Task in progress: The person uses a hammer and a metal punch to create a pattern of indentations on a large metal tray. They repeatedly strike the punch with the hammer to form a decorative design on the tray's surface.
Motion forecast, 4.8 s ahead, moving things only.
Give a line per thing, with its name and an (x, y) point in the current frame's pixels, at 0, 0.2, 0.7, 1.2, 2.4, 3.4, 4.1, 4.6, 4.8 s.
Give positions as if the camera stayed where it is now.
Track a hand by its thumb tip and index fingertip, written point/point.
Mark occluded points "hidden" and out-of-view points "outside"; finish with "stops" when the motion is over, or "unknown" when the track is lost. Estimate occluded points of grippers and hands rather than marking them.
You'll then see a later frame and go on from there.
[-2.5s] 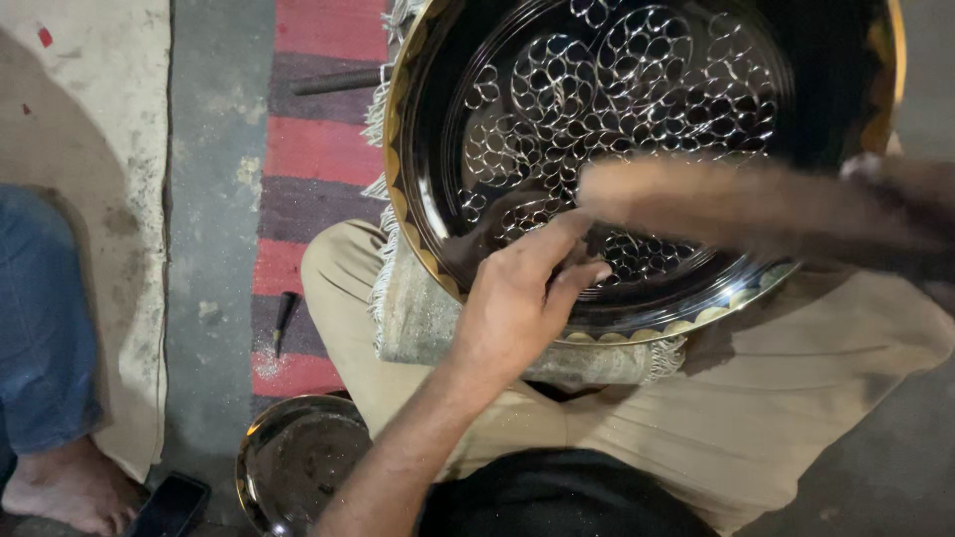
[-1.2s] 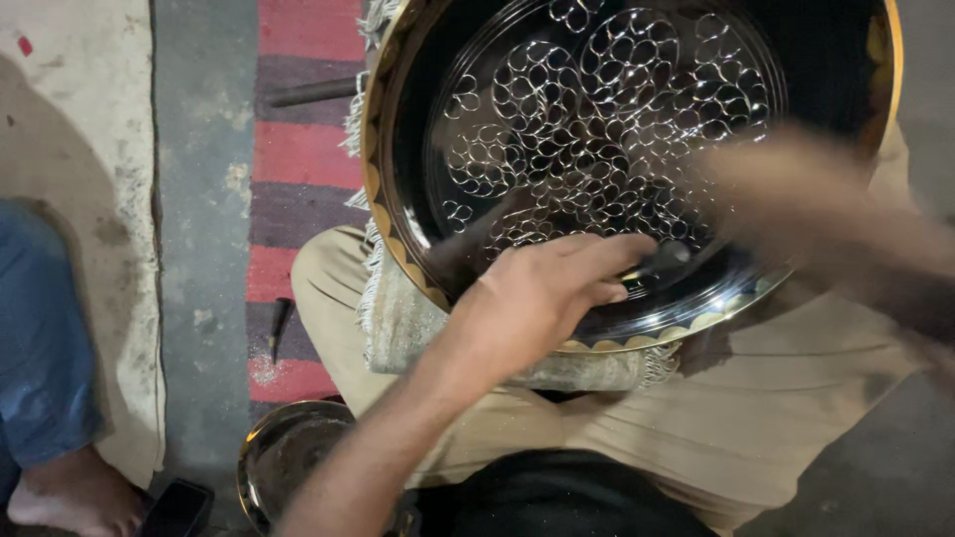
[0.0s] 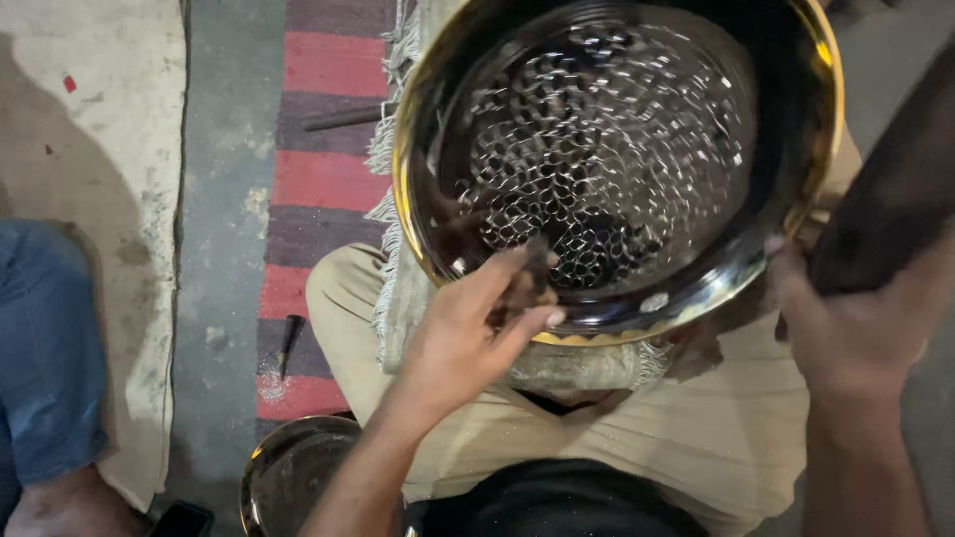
large black tray with gold rim: (615, 137) (609, 141) (601, 150) stops
wooden mallet stick: (892, 179) (894, 154) (802, 259) (867, 239) (828, 460) (818, 457) (817, 453) (830, 448) (790, 410)
dark metal punch: (534, 268) (570, 241) (637, 252) (680, 244) (715, 337) (681, 334) (707, 346) (704, 330) (701, 313)
left hand: (556, 315)/(542, 256) (597, 289)/(576, 227) (639, 285)/(628, 220) (664, 286)/(676, 223) (668, 322)/(740, 331) (634, 338)/(697, 322) (656, 344)/(721, 340) (652, 329)/(717, 324) (657, 325)/(717, 299)
right hand: (775, 250)/(907, 193) (770, 253)/(900, 200) (813, 342)/(861, 301) (781, 255)/(809, 227) (751, 490)/(802, 483) (732, 472)/(806, 446) (723, 482)/(782, 468) (734, 482)/(814, 455) (754, 474)/(809, 445)

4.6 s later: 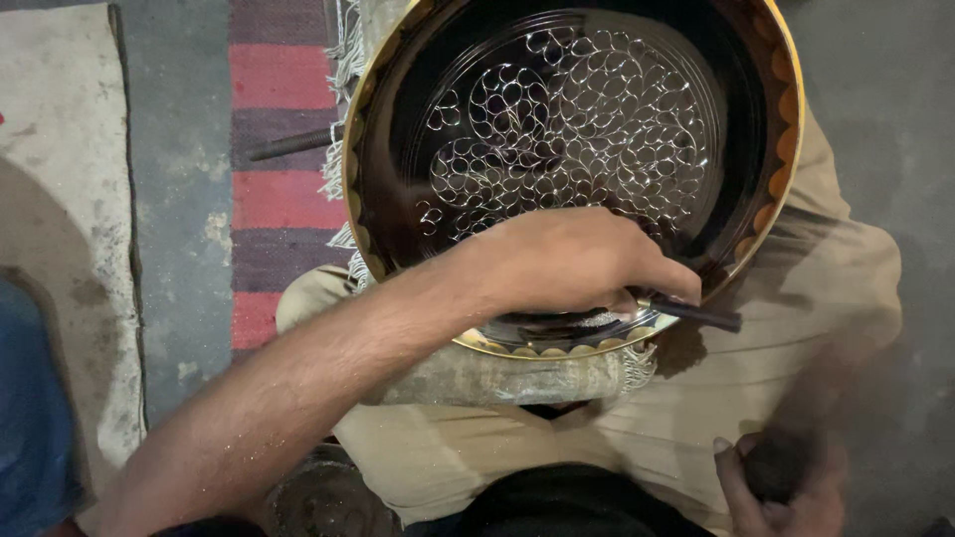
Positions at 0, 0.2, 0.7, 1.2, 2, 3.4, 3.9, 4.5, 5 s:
wooden mallet stick: (813, 410) (773, 377) (882, 375) (768, 281) (793, 233) (842, 387) (770, 389) (864, 354) (805, 283)
dark metal punch: (686, 310) (682, 294) (660, 276) (594, 234) (619, 244) (682, 288) (685, 309) (663, 270) (644, 253)
left hand: (636, 314)/(698, 303) (640, 309)/(696, 279) (624, 297)/(667, 255) (604, 266)/(583, 209) (612, 271)/(608, 219) (644, 307)/(707, 277) (642, 301)/(702, 302) (624, 289)/(676, 252) (609, 272)/(627, 218)
right hand: (726, 452)/(798, 419) (744, 443)/(793, 409) (786, 416)/(832, 377) (808, 364)/(839, 285) (744, 202)/(747, 145) (749, 443)/(824, 409) (721, 442)/(784, 418) (786, 397)/(832, 374) (853, 356)/(874, 296)

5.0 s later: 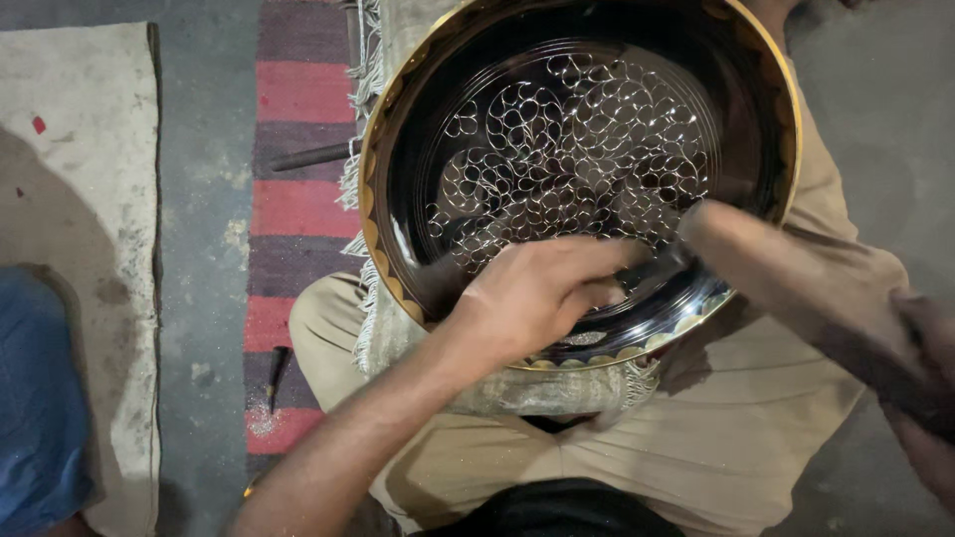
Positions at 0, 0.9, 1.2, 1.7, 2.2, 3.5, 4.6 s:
wooden mallet stick: (821, 306) (798, 238) (826, 286) (823, 356) (811, 373) (818, 249) (854, 219)
dark metal punch: (654, 270) (616, 247) (654, 272) (683, 252) (691, 299) (570, 211) (638, 245)
left hand: (619, 289)/(637, 235) (615, 283)/(607, 228) (625, 294)/(656, 241) (654, 291)/(705, 242) (643, 310)/(705, 284) (595, 255)/(577, 199) (616, 280)/(630, 224)
right hand: (871, 383)/(893, 321) (821, 271)/(834, 250) (835, 360)/(855, 362) (786, 425)/(847, 368) (744, 441)/(805, 405) (878, 336)/(893, 263) (836, 312)/(867, 276)

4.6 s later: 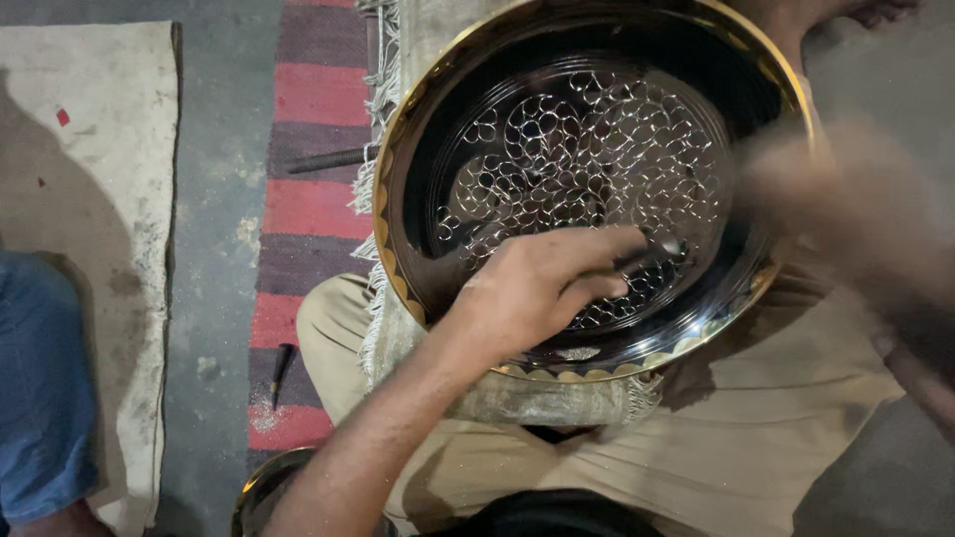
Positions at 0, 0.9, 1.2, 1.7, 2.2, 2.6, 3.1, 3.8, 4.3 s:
large black tray with gold rim: (594, 182) (594, 182) (594, 182) (601, 182) (598, 180) (627, 174) stops
wooden mallet stick: (865, 239) (812, 353) (818, 308) (856, 182) (795, 240) (808, 280) (855, 260) (903, 303) (855, 332)
dark metal punch: (645, 257) (669, 278) (650, 253) (419, 275) (529, 215) (602, 183) (667, 205) (719, 251) (730, 290)
left hand: (621, 291)/(637, 236) (639, 295)/(691, 256) (628, 275)/(648, 217) (472, 294)/(442, 255) (562, 260)/(539, 202) (616, 237)/(600, 154) (640, 241)/(669, 178) (669, 277)/(727, 223) (673, 289)/(739, 278)
right hand: (845, 333)/(878, 297) (811, 415)/(863, 369) (824, 390)/(882, 346) (743, 295)/(842, 245) (713, 344)/(786, 285) (723, 383)/(770, 339) (819, 359)/(888, 300) (793, 404)/(841, 385) (763, 410)/(831, 392)

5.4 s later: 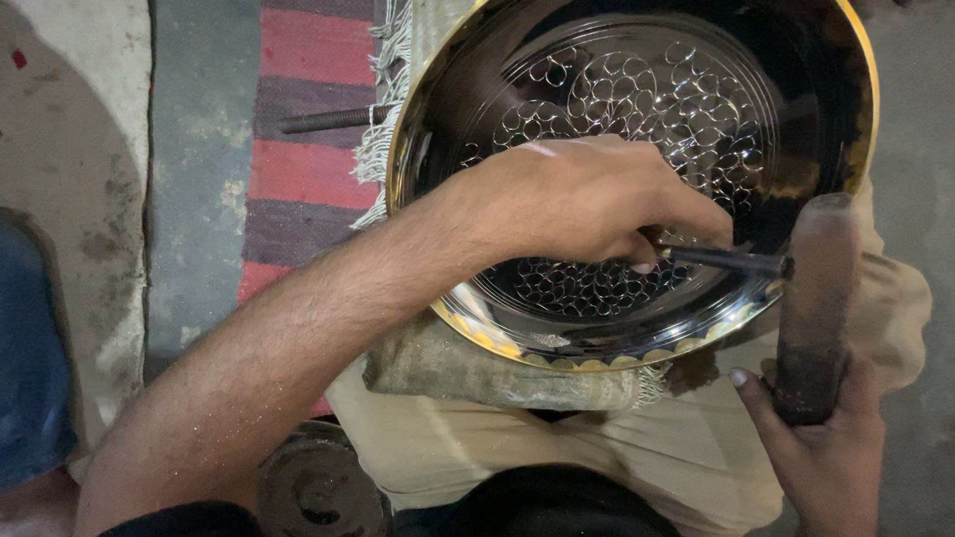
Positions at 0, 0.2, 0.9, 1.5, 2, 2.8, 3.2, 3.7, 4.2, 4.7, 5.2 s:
wooden mallet stick: (816, 310) (816, 308) (818, 314) (810, 322) (848, 320) (818, 316) (864, 414) (885, 394) (855, 254) (942, 317) (865, 216)
dark metal punch: (721, 260) (718, 258) (712, 253) (721, 282) (759, 178) (731, 285) (724, 297) (721, 267) (713, 225) (691, 219) (652, 216)
left hand: (663, 266)/(732, 245) (655, 267)/(725, 242) (658, 264)/(730, 228) (660, 275)/(724, 270) (680, 257)/(743, 178) (669, 272)/(730, 270) (691, 281)/(728, 294) (665, 253)/(727, 246) (656, 246)/(718, 199) (640, 254)/(682, 190) (620, 247)/(633, 193)
right hand: (742, 379)/(808, 359) (741, 379)/(810, 350) (738, 377)/(802, 362) (734, 386)/(795, 371) (750, 387)/(823, 370) (742, 381)/(805, 372) (760, 392)/(852, 373) (774, 385)/(834, 387) (842, 343)/(851, 321) (869, 326)/(853, 310) (841, 278)/(838, 262)

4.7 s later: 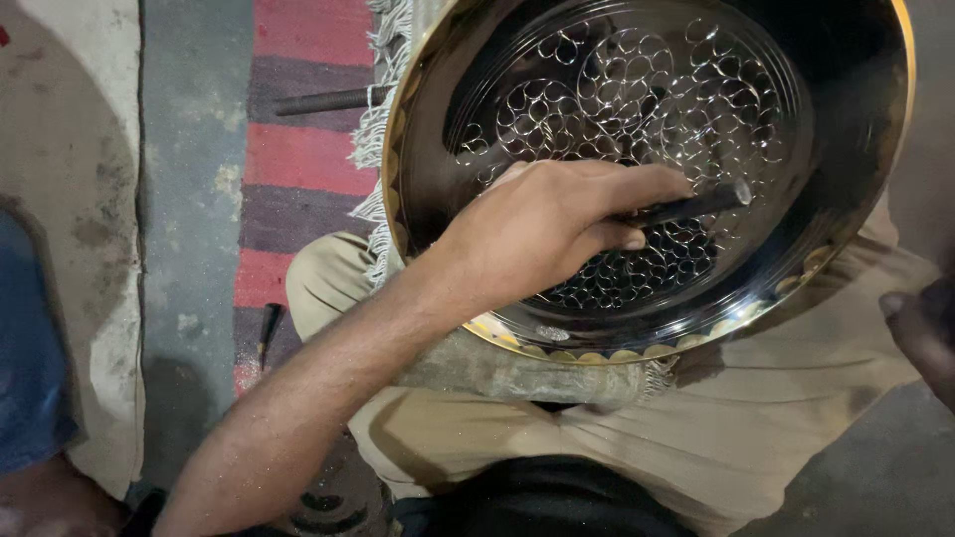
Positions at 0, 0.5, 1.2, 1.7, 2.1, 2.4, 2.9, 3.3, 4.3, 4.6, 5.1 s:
wooden mallet stick: (940, 306) (867, 204) (771, 70) (770, 88) (834, 226) (900, 368) (801, 309) (832, 269) (743, 158) (733, 144) (633, 154)
dark metal punch: (694, 206) (655, 203) (552, 195) (586, 198) (674, 217) (700, 254) (705, 228) (705, 217) (564, 205) (538, 201) hidden
left hand: (642, 242)/(685, 177) (622, 235)/(636, 180) (595, 222)/(558, 185) (610, 223)/(586, 175) (633, 251)/(675, 191) (634, 253)/(702, 223) (641, 243)/(710, 203) (642, 233)/(708, 192) (588, 222)/(558, 182) (581, 218)/(548, 199) (571, 226)/(551, 202)
right hand: (867, 314)/(852, 299) (841, 266)/(839, 250) (807, 239)/(819, 222) (802, 237)/(822, 218) (823, 297)/(849, 281) (814, 363)/(852, 354) (757, 385)/(846, 337) (801, 347)/(840, 334) (836, 235)/(833, 201) (825, 233)/(826, 198) (802, 210)/(809, 171)

